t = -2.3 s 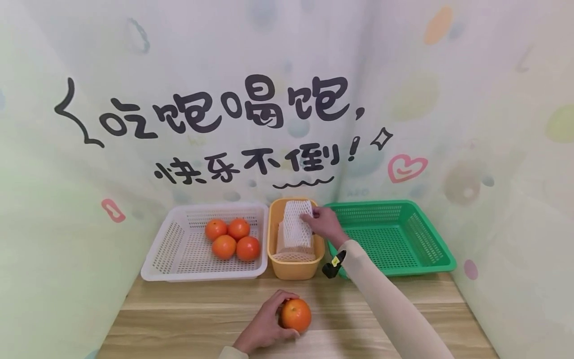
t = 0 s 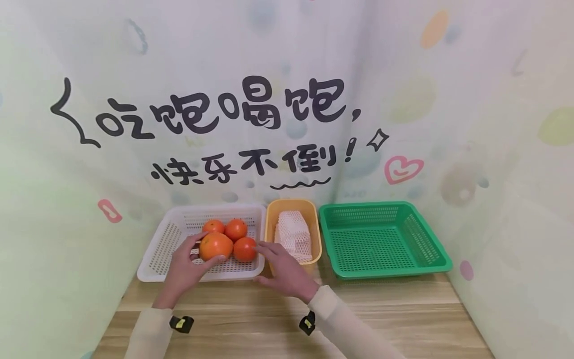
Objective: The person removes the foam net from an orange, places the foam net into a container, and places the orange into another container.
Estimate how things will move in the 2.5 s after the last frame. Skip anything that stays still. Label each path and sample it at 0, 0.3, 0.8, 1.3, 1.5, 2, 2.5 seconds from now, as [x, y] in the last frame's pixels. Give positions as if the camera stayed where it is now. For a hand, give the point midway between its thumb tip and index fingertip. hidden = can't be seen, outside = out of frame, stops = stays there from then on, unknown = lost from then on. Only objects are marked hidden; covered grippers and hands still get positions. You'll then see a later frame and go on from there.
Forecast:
orange: [216, 247] [203, 238] [189, 228] [189, 241] [190, 245] [193, 248] [193, 250]
left hand: [216, 244] [204, 234] [192, 225] [192, 239] [193, 244] stops
right hand: [253, 263] [242, 273] stops

